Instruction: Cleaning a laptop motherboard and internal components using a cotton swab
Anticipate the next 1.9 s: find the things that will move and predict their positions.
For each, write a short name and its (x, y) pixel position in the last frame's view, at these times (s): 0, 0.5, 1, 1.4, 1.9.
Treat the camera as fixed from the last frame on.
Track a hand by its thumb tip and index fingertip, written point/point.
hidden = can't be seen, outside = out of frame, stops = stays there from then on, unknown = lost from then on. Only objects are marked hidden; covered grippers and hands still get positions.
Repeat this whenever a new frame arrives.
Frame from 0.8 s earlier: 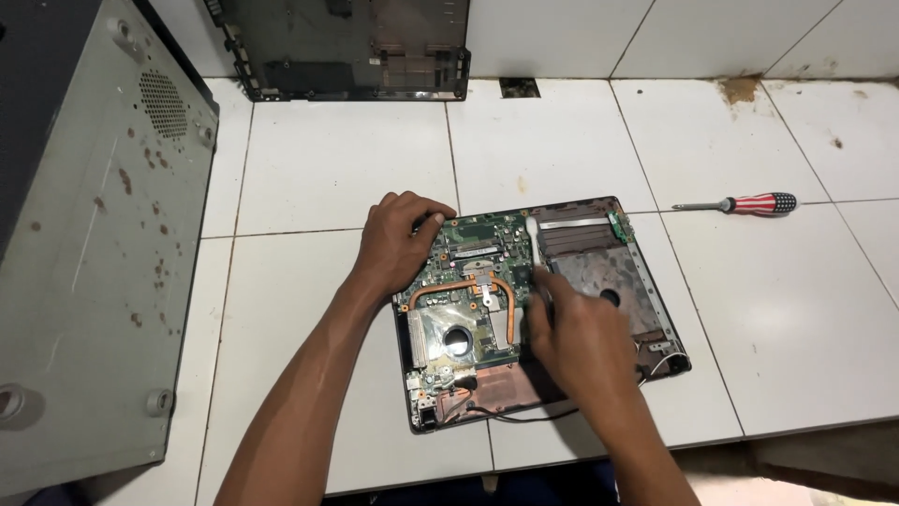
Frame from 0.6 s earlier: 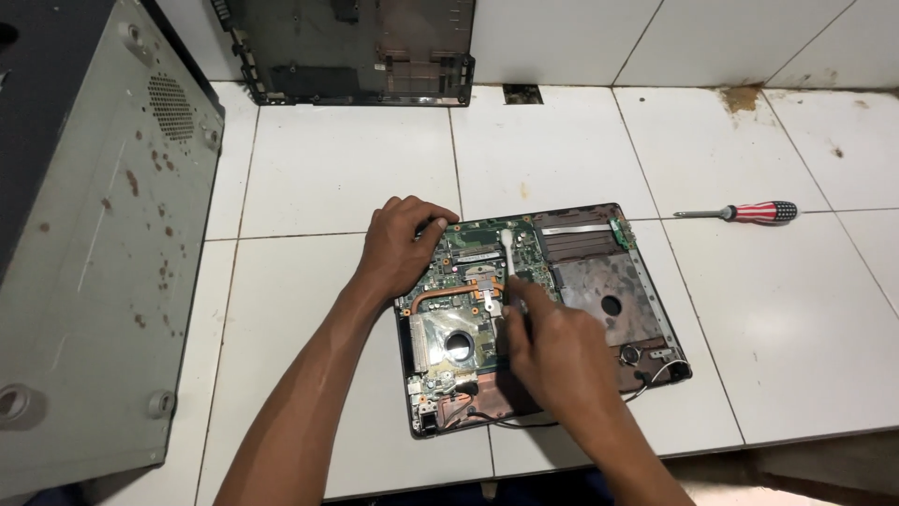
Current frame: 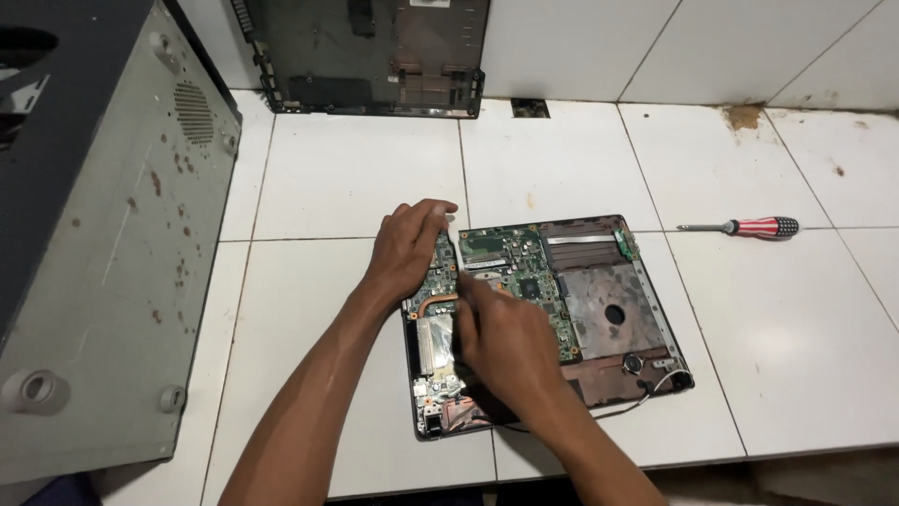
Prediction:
white toothbrush-like cleaning swab: (459, 264) (453, 301) (416, 277) (419, 310) (545, 404)
left hand: (438, 208)/(457, 212) (424, 225)/(431, 219) (404, 245)/(406, 241) (400, 239)/(402, 245) (397, 234)/(408, 240)
right hand: (463, 304)/(459, 277) (460, 350)/(454, 320) (422, 334)/(421, 293) (423, 373)/(425, 329) (578, 471)/(564, 419)

